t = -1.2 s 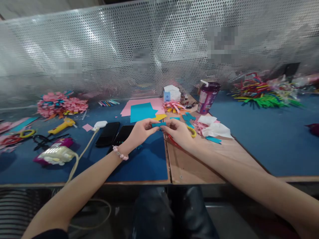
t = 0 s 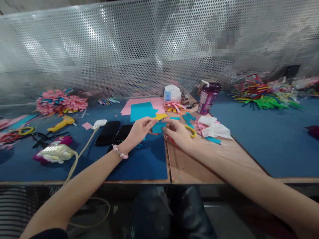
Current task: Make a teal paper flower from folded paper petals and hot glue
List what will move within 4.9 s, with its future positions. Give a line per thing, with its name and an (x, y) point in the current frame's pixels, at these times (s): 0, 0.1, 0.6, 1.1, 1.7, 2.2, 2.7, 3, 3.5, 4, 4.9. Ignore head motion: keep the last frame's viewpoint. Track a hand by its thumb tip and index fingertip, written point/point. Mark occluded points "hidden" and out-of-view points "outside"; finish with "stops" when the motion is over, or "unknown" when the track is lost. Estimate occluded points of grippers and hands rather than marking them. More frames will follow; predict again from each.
left hand: (157, 121)/(158, 124) (160, 125)/(160, 124) (158, 123)/(160, 123) (156, 119)/(161, 124) (158, 126)/(156, 117) (160, 128)/(159, 123) (161, 129)/(159, 124) (161, 129)/(160, 125) (160, 130)/(162, 125) (160, 131)/(162, 126) (160, 130)/(159, 117)
right hand: (162, 128)/(162, 124) (162, 127)/(162, 124) (164, 128)/(161, 126) (165, 129)/(159, 128) (161, 128)/(162, 129) (164, 125)/(164, 129) (165, 127)/(164, 129) (166, 128)/(165, 130) (165, 121)/(168, 133) (165, 127)/(165, 135) (162, 127)/(167, 133)

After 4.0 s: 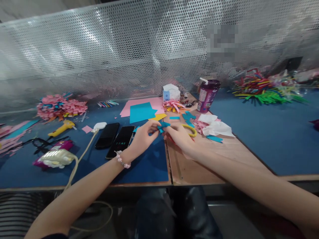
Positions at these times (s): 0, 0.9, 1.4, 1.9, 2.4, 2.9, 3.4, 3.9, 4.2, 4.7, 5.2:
left hand: (160, 132)/(161, 126) (159, 131)/(158, 118) (162, 131)/(159, 124) (163, 133)/(159, 123) (161, 129)/(162, 124) (162, 128)/(163, 128) (160, 127)/(161, 128) stops
right hand: (164, 128)/(164, 135) (161, 128)/(167, 134) (162, 127)/(160, 128) (161, 127)/(161, 129) (165, 124)/(163, 124) (162, 129)/(166, 124) (162, 128)/(162, 127) (164, 126)/(162, 127) (164, 127)/(162, 128) (162, 130)/(161, 128) (162, 132)/(157, 130)

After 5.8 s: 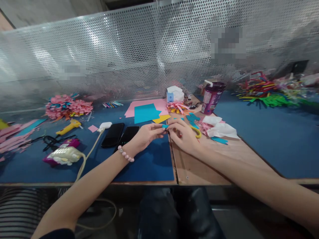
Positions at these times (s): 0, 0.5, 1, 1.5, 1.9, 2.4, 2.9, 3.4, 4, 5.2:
small folded teal paper piece: (165, 127) (165, 128) (165, 129) (167, 132) (168, 133) (165, 128) (164, 128) (163, 129) (162, 128) (165, 128)
right hand: (170, 130)/(167, 131) (168, 127)/(167, 128) (167, 129)/(167, 131) (166, 129)/(168, 133) (167, 128)/(169, 133) (168, 128)/(167, 127) (168, 128)/(163, 127) (168, 129)/(165, 128) (168, 131)/(163, 129) (164, 129)/(165, 132)

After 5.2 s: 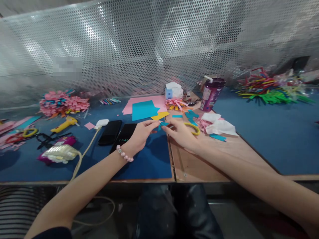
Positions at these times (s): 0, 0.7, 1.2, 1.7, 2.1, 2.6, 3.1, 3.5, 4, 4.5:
left hand: (160, 122)/(162, 123) (162, 125)/(162, 125) (162, 128)/(164, 128) (164, 129)/(163, 132) (163, 129)/(163, 134) (162, 129)/(161, 132) (163, 129)/(164, 132) (163, 131)/(163, 132) (163, 130)/(163, 131) (164, 128)/(163, 132)

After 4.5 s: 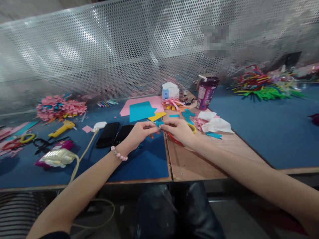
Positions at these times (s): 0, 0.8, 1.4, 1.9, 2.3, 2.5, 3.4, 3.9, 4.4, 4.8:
small folded teal paper piece: (159, 123) (160, 123) (160, 124) (161, 126) (159, 126) (159, 126) (161, 130) (160, 131) (160, 129) (160, 128)
left hand: (160, 128)/(159, 132) (162, 129)/(161, 131) (162, 129)/(160, 131) (162, 129)/(161, 133) (162, 128)/(164, 130) (162, 128)/(165, 129) (163, 130)/(166, 132) (163, 130)/(166, 132) (161, 126)/(163, 130) (163, 127)/(165, 129)
right hand: (160, 126)/(159, 129) (160, 125)/(162, 129) (162, 124)/(163, 127) (164, 121)/(162, 126) (162, 126)/(161, 127) (163, 126)/(161, 127) (165, 127)/(164, 130) (164, 127)/(163, 129) (165, 131)/(160, 129) (167, 126)/(162, 127)

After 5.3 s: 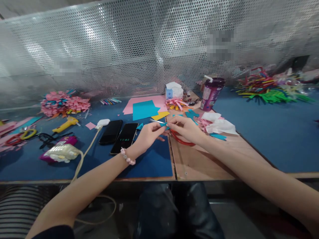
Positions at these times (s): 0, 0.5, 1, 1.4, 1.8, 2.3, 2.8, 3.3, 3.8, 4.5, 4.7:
left hand: (168, 127)/(167, 130) (168, 128)/(167, 132) (166, 128)/(166, 131) (165, 127)/(166, 131) (165, 126)/(166, 129) (166, 129)/(167, 129) (168, 129)/(167, 130) (165, 126)/(163, 127) (165, 125)/(164, 124) stops
right hand: (168, 125)/(168, 127) (168, 125)/(167, 127) (168, 126)/(165, 126) (170, 128)/(164, 127) (172, 130)/(163, 128) (170, 123)/(167, 127) (167, 126)/(167, 128) (169, 121)/(166, 125) (168, 125)/(167, 127) (166, 127)/(166, 128) (166, 128)/(166, 128)

